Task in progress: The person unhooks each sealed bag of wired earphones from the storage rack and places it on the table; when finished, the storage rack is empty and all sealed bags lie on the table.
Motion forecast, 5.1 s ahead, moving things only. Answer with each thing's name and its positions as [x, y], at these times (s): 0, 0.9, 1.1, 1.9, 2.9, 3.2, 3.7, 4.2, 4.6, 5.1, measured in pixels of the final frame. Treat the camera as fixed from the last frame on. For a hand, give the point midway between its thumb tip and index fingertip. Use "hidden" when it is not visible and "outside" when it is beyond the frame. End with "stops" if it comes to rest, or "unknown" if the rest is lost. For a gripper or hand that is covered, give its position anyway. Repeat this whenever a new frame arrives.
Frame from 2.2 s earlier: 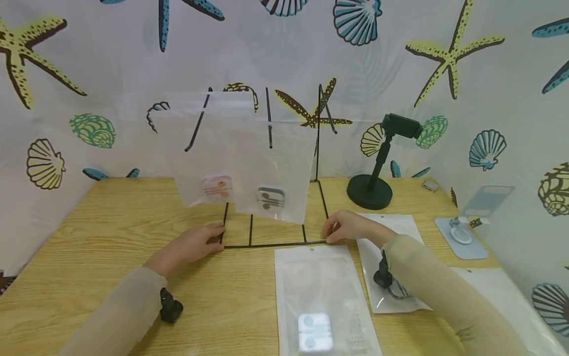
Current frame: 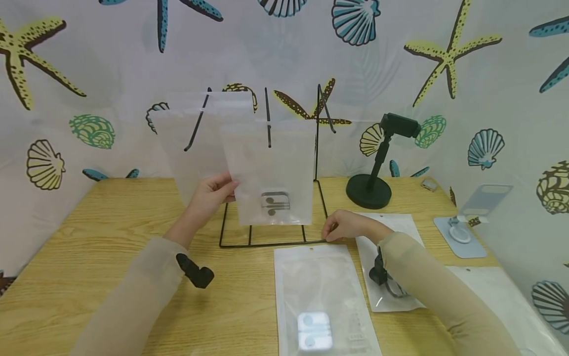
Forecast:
clear bag with black earphones: [270, 174] [268, 180] [268, 182] [269, 194] [272, 230] [262, 253] [246, 273] [230, 277] [219, 289] [222, 299]
left hand: [231, 178] [230, 186] [229, 188] [227, 196] [222, 224] [214, 240] [204, 254] [189, 260] [182, 271] [183, 287]

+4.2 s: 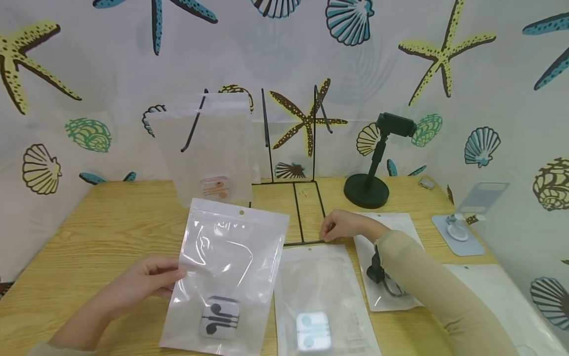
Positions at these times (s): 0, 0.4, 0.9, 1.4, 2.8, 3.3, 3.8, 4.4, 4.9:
clear bag with black earphones: [228, 279] [217, 291] [220, 301] [225, 305] stops
left hand: [186, 262] [179, 273] [181, 289] [180, 303] [163, 233] [159, 167] [170, 164] [170, 169] [174, 170]

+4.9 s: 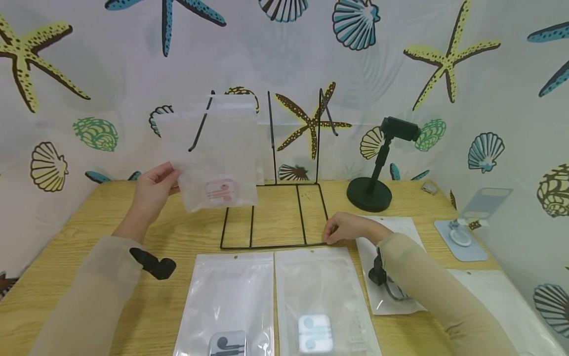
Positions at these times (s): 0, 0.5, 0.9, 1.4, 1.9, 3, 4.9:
clear bag with pink earphones: [210, 159] [209, 161] [207, 165] [204, 170] [202, 178] [179, 201] [137, 219]
left hand: [179, 170] [177, 170] [175, 172] [171, 178] [169, 184] [146, 203] [105, 209]

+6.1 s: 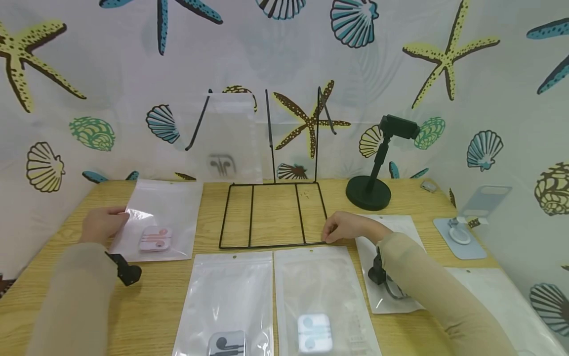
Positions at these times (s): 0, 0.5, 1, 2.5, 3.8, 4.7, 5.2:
left hand: [128, 208] [125, 212] [133, 183] [185, 154] [179, 150] [183, 152] [183, 153]

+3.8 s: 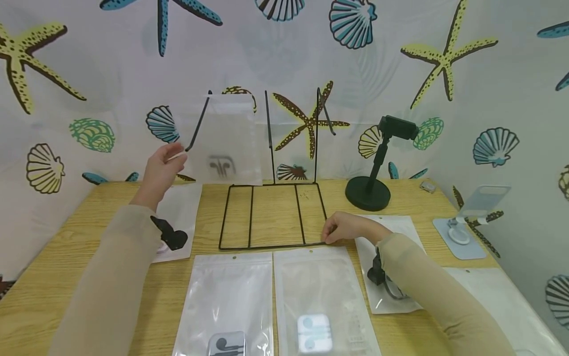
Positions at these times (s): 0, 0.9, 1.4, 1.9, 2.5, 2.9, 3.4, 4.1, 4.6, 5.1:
frosted bag with dark earphones: [220, 139] [213, 138] [213, 142] [211, 147] [211, 153] [209, 160] [206, 174] [203, 183] [203, 189] [201, 193]
left hand: [179, 151] [183, 153] [183, 154] [181, 160] [178, 164] [177, 169] [173, 183] [170, 191] [171, 194] [168, 199]

